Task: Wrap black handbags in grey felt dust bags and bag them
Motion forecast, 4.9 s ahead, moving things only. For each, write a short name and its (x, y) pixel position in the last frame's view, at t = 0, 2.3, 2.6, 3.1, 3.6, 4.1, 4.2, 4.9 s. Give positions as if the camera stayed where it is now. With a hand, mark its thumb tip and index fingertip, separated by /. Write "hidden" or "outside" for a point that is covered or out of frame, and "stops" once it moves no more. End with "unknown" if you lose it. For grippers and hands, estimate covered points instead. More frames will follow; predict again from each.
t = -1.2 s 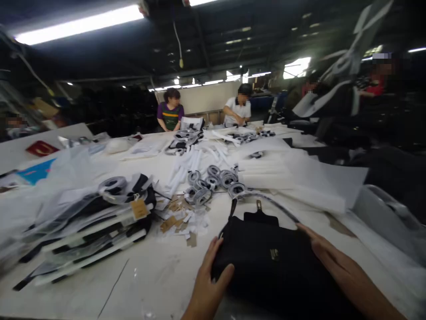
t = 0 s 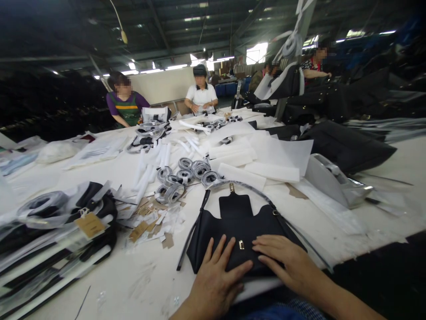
translucent grey wrapping sheet: (280, 156) (272, 153) (231, 221) (241, 237) (244, 234) (242, 238) stops
right hand: (261, 257)/(250, 247) (276, 161)/(266, 156) (257, 249)/(239, 242) (254, 269)/(232, 252) (252, 273)/(233, 249) (254, 249)/(241, 242) (254, 249)/(240, 243) (261, 254)/(239, 243)

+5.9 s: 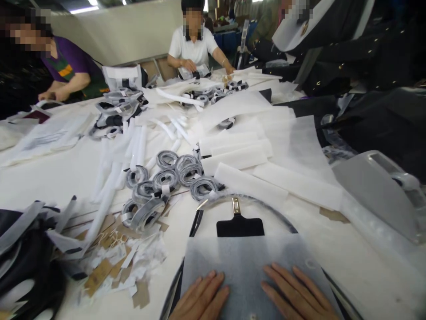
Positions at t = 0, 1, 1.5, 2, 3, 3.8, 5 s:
black handbag: (248, 284) (246, 284) (249, 303) (252, 300) (251, 300) (249, 305) hidden
translucent grey wrapping sheet: (250, 276) (251, 291) (253, 308) outside outside outside hidden
left hand: (218, 313)/(226, 286) (229, 264)/(229, 256) outside/(245, 283) outside/(256, 304) outside outside unknown
right hand: (282, 311)/(263, 283) (268, 254)/(251, 250) outside/(259, 269) (260, 271)/(249, 242) outside/(249, 319) outside (308, 183)/(306, 178)

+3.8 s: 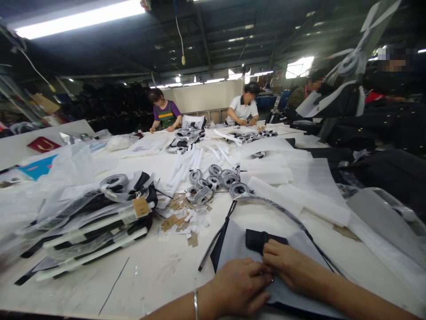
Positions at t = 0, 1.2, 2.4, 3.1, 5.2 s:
flat white foam pad: (316, 203) (314, 201) (260, 252) (272, 271) hidden
right hand: (270, 265)/(269, 273) (319, 199)/(318, 196) (287, 273)/(264, 256) (286, 307)/(265, 273) (219, 200)/(215, 188)

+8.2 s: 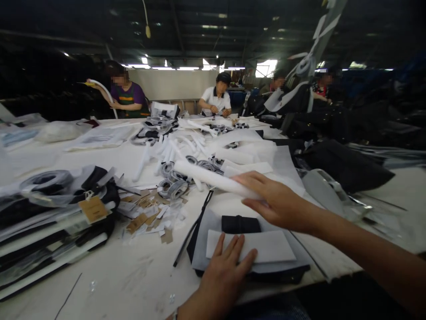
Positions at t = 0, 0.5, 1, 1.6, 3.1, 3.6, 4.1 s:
black handbag: (246, 247) (248, 246) (249, 247) (244, 245) (258, 238) (249, 232) (241, 227)
translucent grey wrapping sheet: (248, 249) (250, 247) (247, 249) (244, 249) (253, 239) (241, 232) (231, 227)
flat white foam pad: (250, 246) (249, 244) (247, 247) (246, 248) hidden hidden (227, 227)
white foam tube: (218, 181) (286, 297) hidden hidden hidden hidden hidden
strip of clear tape: hidden hidden hidden hidden hidden (354, 220) (317, 220)
left hand: (246, 270)/(256, 252) (244, 279)/(256, 247) (239, 269)/(256, 251) (260, 275)/(263, 255) unknown
right hand: (246, 197)/(232, 179) (297, 306)/(275, 290) (282, 296)/(264, 284) (288, 274)/(275, 262) (301, 261)/(286, 242) (343, 227)/(340, 224) (331, 245)/(322, 247)

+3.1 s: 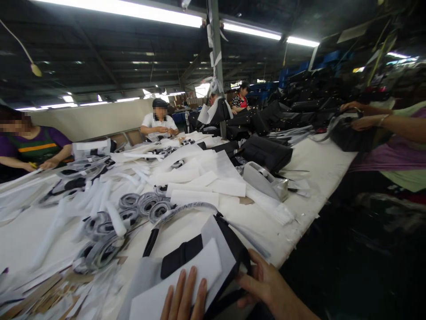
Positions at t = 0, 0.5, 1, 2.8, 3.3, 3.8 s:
black handbag: (193, 271) (188, 267) (184, 263) hidden (162, 268) (163, 274)
translucent grey wrapping sheet: (186, 277) (178, 274) (171, 271) hidden (146, 273) (148, 279)
flat white foam pad: hidden hidden (165, 274) hidden (145, 265) (150, 268)
strip of clear tape: hidden (281, 195) (253, 212) hidden (214, 264) hidden
right hand: (233, 276)/(227, 255) (277, 205)/(275, 204) (267, 232)/(264, 236) (230, 179)/(231, 173) outside/(217, 284) unknown

